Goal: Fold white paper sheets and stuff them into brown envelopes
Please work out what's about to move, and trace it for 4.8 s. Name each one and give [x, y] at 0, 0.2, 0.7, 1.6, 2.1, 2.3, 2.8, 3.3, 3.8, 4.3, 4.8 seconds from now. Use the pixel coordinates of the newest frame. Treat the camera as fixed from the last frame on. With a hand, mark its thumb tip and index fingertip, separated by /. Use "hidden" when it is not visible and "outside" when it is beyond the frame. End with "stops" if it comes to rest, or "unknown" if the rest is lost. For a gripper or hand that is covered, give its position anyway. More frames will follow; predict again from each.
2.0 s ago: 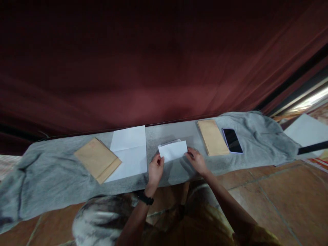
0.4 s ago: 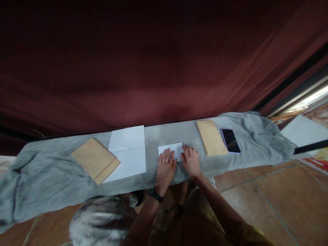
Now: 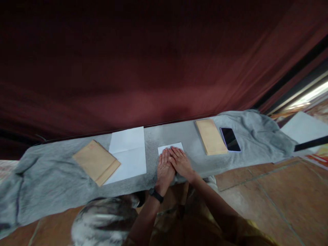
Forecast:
left hand: [170, 163]/[170, 152] [168, 160]/[166, 150] [164, 156]/[158, 148] [178, 152]/[174, 144] [169, 154]/[161, 146] [167, 154]/[160, 146] [165, 155]/[160, 146] [167, 154]/[160, 146] [168, 154]/[160, 146] [168, 154]/[160, 146] [181, 155]/[178, 146]
right hand: [170, 159]/[168, 150] [174, 156]/[172, 147] [180, 152]/[181, 144] [181, 152]/[181, 144] [180, 152]/[181, 143] [180, 151]/[181, 143] [170, 155]/[170, 147] [177, 154]/[178, 145] [180, 156]/[181, 147] [185, 162]/[182, 153] [185, 162]/[182, 154]

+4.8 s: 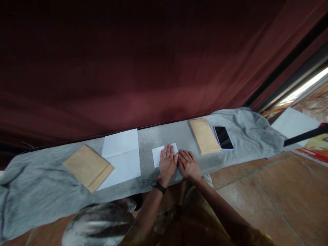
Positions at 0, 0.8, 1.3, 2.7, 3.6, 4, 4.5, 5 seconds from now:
left hand: [176, 156]/[173, 147] [159, 157]/[154, 151] [160, 157]/[155, 152] [174, 159]/[169, 149] [168, 160]/[164, 149] [168, 160]/[164, 149] [169, 159]/[166, 149] [163, 156]/[157, 147]
right hand: [180, 162]/[177, 155] [181, 162]/[178, 154] [180, 163]/[177, 153] [174, 159]/[172, 149] [171, 155]/[169, 147] [174, 156]/[174, 146] stops

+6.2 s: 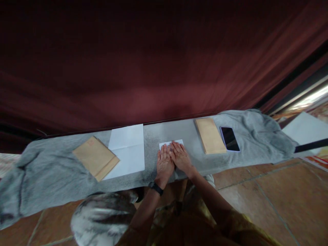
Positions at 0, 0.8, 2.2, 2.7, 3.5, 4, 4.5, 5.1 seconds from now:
folded white paper sheet: [171, 149] [171, 150] [171, 149] [171, 150] [172, 150] [172, 155] stops
left hand: [170, 158]/[169, 147] [164, 158]/[160, 149] [167, 154]/[166, 145] [169, 155]/[164, 146] [162, 162]/[168, 155] [160, 149]/[160, 152] [160, 157]/[162, 149] [170, 159]/[164, 150]
right hand: [171, 153]/[170, 145] [182, 154]/[181, 144] [170, 153]/[169, 145] [180, 153]/[181, 144] [181, 158]/[180, 149] [185, 147]/[183, 148] [183, 148]/[182, 141] [177, 158]/[177, 148]

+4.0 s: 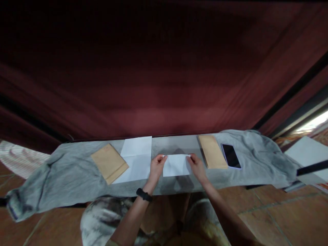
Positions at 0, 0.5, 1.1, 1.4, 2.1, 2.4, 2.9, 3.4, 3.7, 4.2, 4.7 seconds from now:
left hand: [166, 158]/[166, 161] [165, 167]/[167, 160] [174, 170]/[169, 161] [176, 172]/[169, 161] [174, 172]/[170, 161] [172, 174]/[167, 163] [172, 176]/[171, 166] [172, 168]/[172, 159] [169, 164]/[172, 162] [168, 158]/[169, 159] [163, 165]/[162, 158]
right hand: [188, 158]/[187, 160] [186, 161]/[186, 154] [181, 170]/[181, 160] [185, 170]/[186, 160] [178, 172]/[177, 163] [180, 172]/[181, 162] [180, 172]/[181, 162] [180, 171]/[181, 162] [181, 171]/[181, 162] [175, 172]/[173, 162] [185, 165]/[183, 162]

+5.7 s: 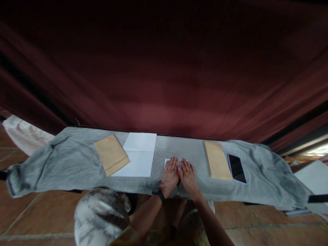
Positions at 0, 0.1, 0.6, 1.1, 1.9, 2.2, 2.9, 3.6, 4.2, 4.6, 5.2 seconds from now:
brown envelope: [111, 153] [111, 153] [111, 153] [111, 153] [105, 153] [121, 158] [160, 171] [166, 178] [167, 178] [170, 184] [167, 180]
left hand: [176, 171]/[178, 161] [175, 170]/[175, 161] [168, 169]/[166, 159] [164, 168]/[163, 161] [102, 161]/[98, 164] unknown
right hand: [182, 171]/[180, 163] [181, 171]/[181, 162] [184, 173]/[186, 163] [183, 174]/[186, 164] [183, 174]/[186, 164] [184, 174]/[185, 164] [175, 181]/[172, 180] [183, 187]/[178, 185] unknown

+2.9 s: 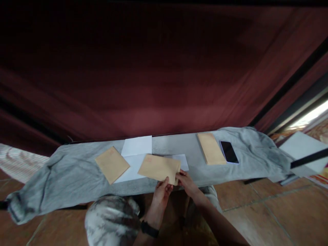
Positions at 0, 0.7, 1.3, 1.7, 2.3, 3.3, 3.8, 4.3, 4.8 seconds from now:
brown envelope: [159, 169] [165, 173] [167, 173] [171, 178] [167, 174] [164, 171] [170, 175] [171, 172] [169, 178]
left hand: [170, 178]/[165, 181] [173, 187]/[176, 163] [173, 181]/[177, 163] [177, 190]/[185, 173] [165, 183]/[169, 165] [172, 180]/[173, 161] [165, 188]/[163, 164] [163, 185]/[164, 162] [166, 190]/[167, 166]
right hand: [174, 174]/[172, 174] [182, 178]/[177, 177] unknown

